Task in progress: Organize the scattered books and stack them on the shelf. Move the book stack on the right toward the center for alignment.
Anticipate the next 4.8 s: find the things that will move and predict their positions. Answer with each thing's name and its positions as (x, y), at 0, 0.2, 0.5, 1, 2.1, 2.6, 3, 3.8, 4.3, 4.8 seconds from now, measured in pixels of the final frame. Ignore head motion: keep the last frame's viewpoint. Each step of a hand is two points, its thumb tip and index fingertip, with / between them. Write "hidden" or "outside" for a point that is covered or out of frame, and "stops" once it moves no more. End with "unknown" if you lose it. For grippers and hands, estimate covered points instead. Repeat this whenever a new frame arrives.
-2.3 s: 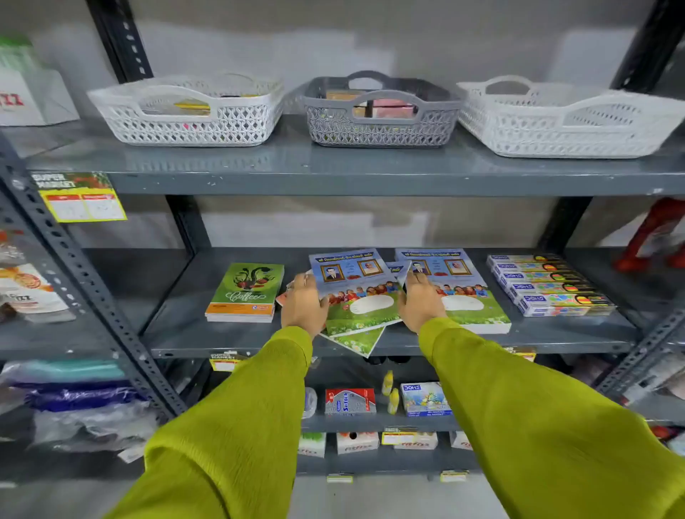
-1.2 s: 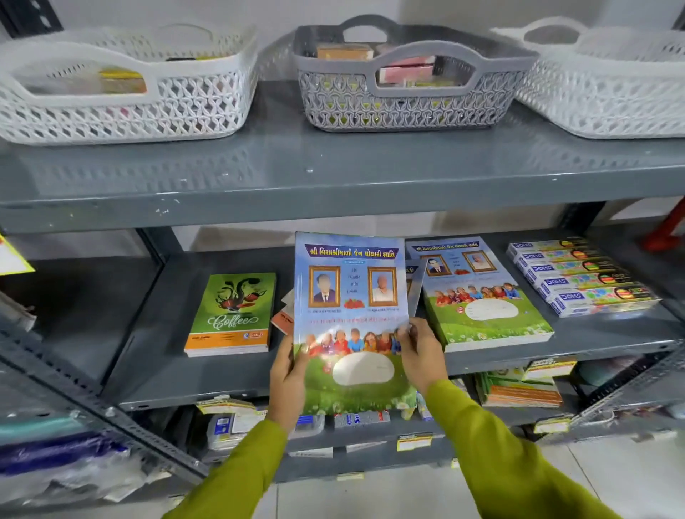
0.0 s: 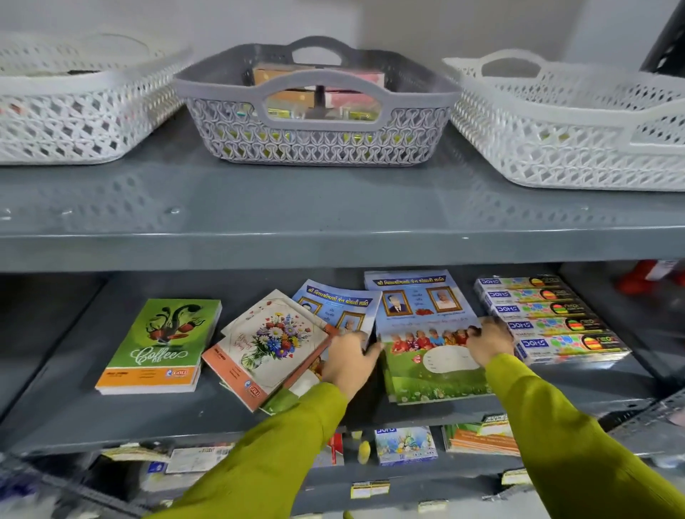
blue and green notebook with portraits: (330, 326) (330, 326) (330, 326) (330, 326) (330, 326) (330, 326) (330, 326) (275, 357) (285, 364) (264, 355)
flower bouquet notebook: (270, 349) (278, 340) (270, 349) (256, 368) outside outside outside outside hidden hidden
flower bouquet notebook: (248, 319) (248, 319) (248, 319) (248, 319) (280, 337) (287, 347) (228, 336) (152, 347) stops
left hand: (381, 342)/(371, 342) (287, 331)/(283, 329) (264, 343)/(238, 330) (239, 357)/(235, 348) (224, 378)/(226, 365) (243, 385)/(250, 371) (177, 374)/(179, 357) (238, 355)/(249, 340) (249, 355)/(252, 351) (213, 374)/(222, 361)
right hand: (472, 332)/(482, 327) (452, 332)/(471, 307) (316, 356)/(317, 352) (299, 380)/(308, 370) (310, 339)/(319, 319) (313, 373)/(324, 355) (250, 371)/(264, 349) (320, 389)/(339, 373) (338, 374)/(345, 376) (330, 380)/(346, 355)

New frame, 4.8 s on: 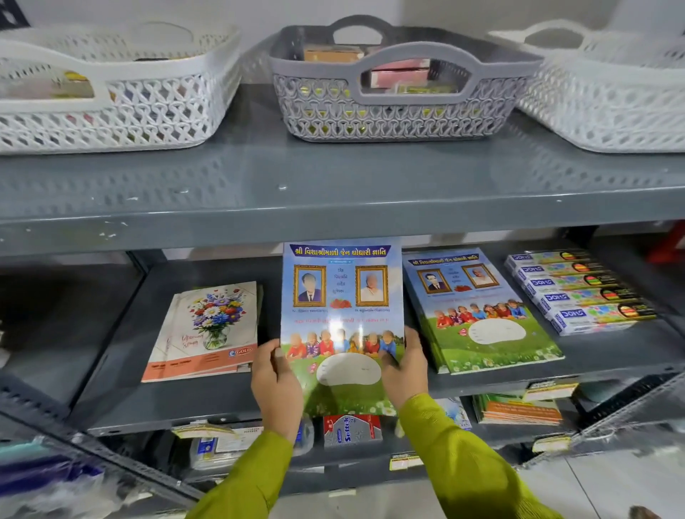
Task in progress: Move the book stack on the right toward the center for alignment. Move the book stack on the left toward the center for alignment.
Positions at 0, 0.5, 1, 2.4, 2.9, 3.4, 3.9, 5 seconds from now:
blue and green notebook with portraits: (342, 326) (474, 302) (486, 302) (483, 301) (480, 301) (475, 301) stops
stack of blue and green notebooks: (430, 342) (462, 354) (491, 364) (481, 362) (480, 361) (479, 362) (479, 361) (499, 360)
left hand: (276, 352)/(281, 339) (420, 315)/(415, 310) (445, 297)/(432, 295) (462, 372)/(442, 347) (466, 371)/(439, 346) (467, 372)/(438, 345) (468, 372)/(439, 346) (298, 328)/(292, 319)
right hand: (384, 354)/(395, 330) (498, 308)/(502, 293) (508, 304)/(505, 305) (526, 364)/(536, 316) (526, 362)/(537, 328) (525, 363)/(537, 330) (527, 364)/(539, 329) (396, 333)/(421, 291)

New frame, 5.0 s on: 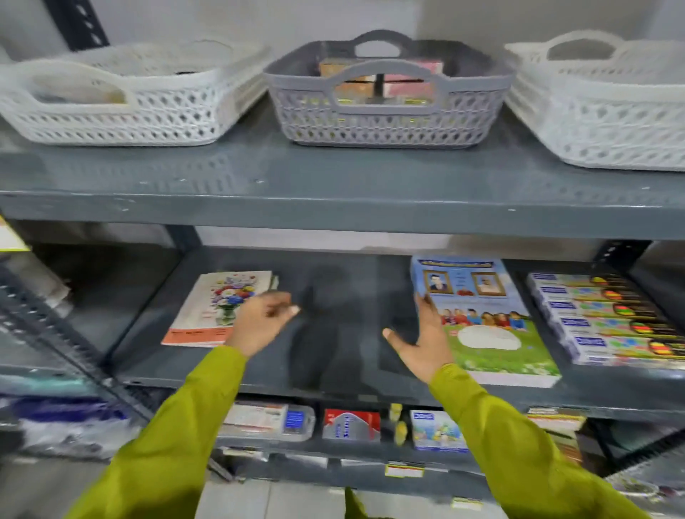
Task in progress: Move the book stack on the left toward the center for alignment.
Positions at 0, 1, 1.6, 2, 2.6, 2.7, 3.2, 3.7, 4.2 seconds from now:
flower bouquet notebook: (219, 307) (225, 302) (221, 302) (223, 302) (221, 302) (221, 302) (221, 302) (217, 303) (289, 315)
stack of green Coffee notebooks: hidden (216, 341) (213, 342) (214, 342) (212, 342) (212, 343) (213, 342) (206, 341) (280, 358)
left hand: (293, 315)/(290, 307) (203, 262)/(210, 285) (196, 353)/(191, 328) (190, 344)/(184, 321) (192, 343)/(185, 326) (193, 347)/(187, 327) (196, 349)/(188, 332) (174, 283)/(206, 298) (254, 299)/(287, 314)
right hand: (385, 333)/(417, 296) (244, 300)/(248, 297) (220, 351)/(246, 332) (234, 345)/(257, 324) (236, 348)/(259, 323) (236, 350)/(259, 325) (238, 353)/(259, 329) (275, 288)/(246, 294) (354, 301)/(326, 313)

